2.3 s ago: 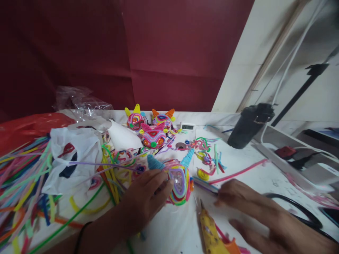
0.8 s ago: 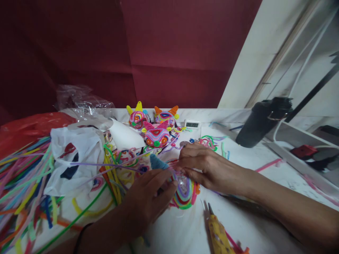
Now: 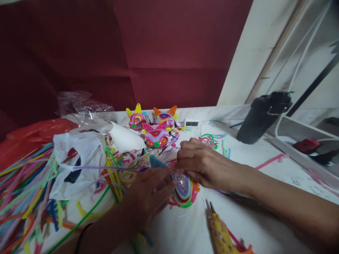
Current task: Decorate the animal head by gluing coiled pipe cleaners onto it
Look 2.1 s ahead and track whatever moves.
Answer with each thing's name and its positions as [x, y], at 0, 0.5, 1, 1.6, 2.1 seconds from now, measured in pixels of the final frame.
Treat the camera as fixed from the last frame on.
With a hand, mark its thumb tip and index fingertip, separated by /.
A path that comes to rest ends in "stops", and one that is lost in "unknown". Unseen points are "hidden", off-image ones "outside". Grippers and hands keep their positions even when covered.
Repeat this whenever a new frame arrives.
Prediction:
multicolored animal head with blue horns: [179, 186] [179, 184] [182, 184] [186, 187] [183, 187]
long purple pipe cleaner: [111, 168] [108, 171] [111, 179] [121, 182] [119, 179]
left hand: [169, 191]/[177, 185] [168, 188]/[175, 183] [167, 189]/[178, 185] [170, 194]/[184, 190] [171, 198]/[181, 189]
right hand: [182, 168]/[178, 176] [191, 166]/[180, 170] [245, 214]/[232, 219] [238, 224]/[212, 211] [207, 212]/[187, 201]

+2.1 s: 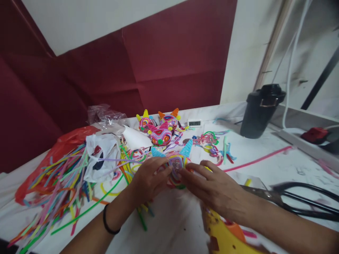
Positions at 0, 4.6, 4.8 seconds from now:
right hand: [192, 186]/[178, 180] [220, 186]/[204, 171] [194, 182]/[180, 171]

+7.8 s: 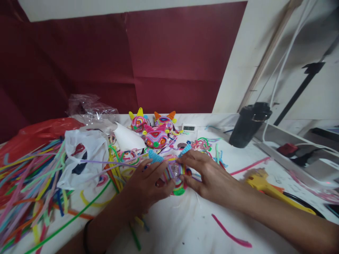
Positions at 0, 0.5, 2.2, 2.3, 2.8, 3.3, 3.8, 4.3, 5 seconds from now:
yellow hot glue gun: [264, 186] hidden hidden hidden [217, 234] [209, 225] [210, 224] [211, 223] [215, 226]
left hand: [166, 186]/[174, 182] [164, 184]/[174, 181] [163, 183]/[171, 179] [162, 183]/[170, 178] [163, 183]/[171, 176] [164, 183]/[171, 175] [164, 183]/[172, 175] [164, 182]/[173, 177] [163, 181]/[173, 180]
right hand: [183, 173]/[176, 165] [220, 173]/[209, 167] unknown

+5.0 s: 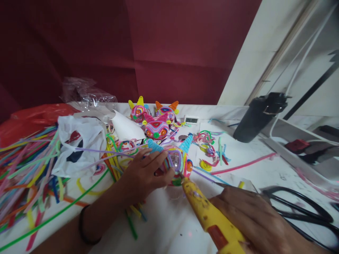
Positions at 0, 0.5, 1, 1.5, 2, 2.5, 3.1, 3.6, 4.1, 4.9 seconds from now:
long purple pipe cleaner: [113, 152] [113, 152] [113, 154] [114, 153] [114, 153] [113, 153] [115, 155] [117, 158] [119, 157] [118, 153]
left hand: [162, 173]/[172, 172] [164, 173]/[173, 171] [164, 174]/[174, 171] [163, 174]/[173, 172] [164, 174]/[173, 171] [164, 173]/[173, 169] [163, 171]/[170, 167] [161, 171]/[170, 166] stops
right hand: [234, 250]/[209, 209] [229, 243]/[208, 205] [219, 232]/[217, 222] [204, 200]/[188, 183] [194, 187]/[178, 174] [194, 187]/[179, 176] [180, 161]/[178, 158] [181, 159]/[180, 158] [179, 160]/[181, 160] [178, 161]/[181, 159]

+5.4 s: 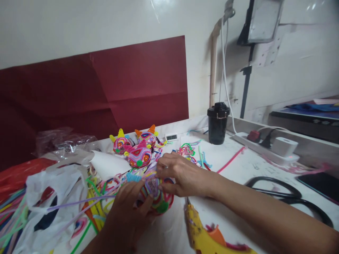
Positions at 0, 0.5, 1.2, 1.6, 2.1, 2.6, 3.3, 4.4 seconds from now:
multicolored animal head with blue horns: [154, 193] [154, 191] [155, 192] [156, 192] [156, 190] [157, 190] [161, 185] [160, 186]
long purple pipe cleaner: [98, 198] [98, 198] [96, 203] [95, 205] [95, 205] [97, 204] [100, 201] [101, 200]
left hand: [152, 208]/[154, 196] [150, 209]/[153, 195] [148, 214]/[154, 197] [143, 207]/[155, 195] [150, 210]/[156, 194] [153, 207]/[158, 195] [151, 200]/[162, 189] [150, 195]/[161, 188]
right hand: [160, 187]/[161, 183] [158, 188]/[161, 183] [171, 194]/[161, 189] [170, 200]/[158, 182] [170, 200]/[158, 179] [170, 199]/[159, 178] [174, 195]/[162, 174] [166, 185]/[164, 178]

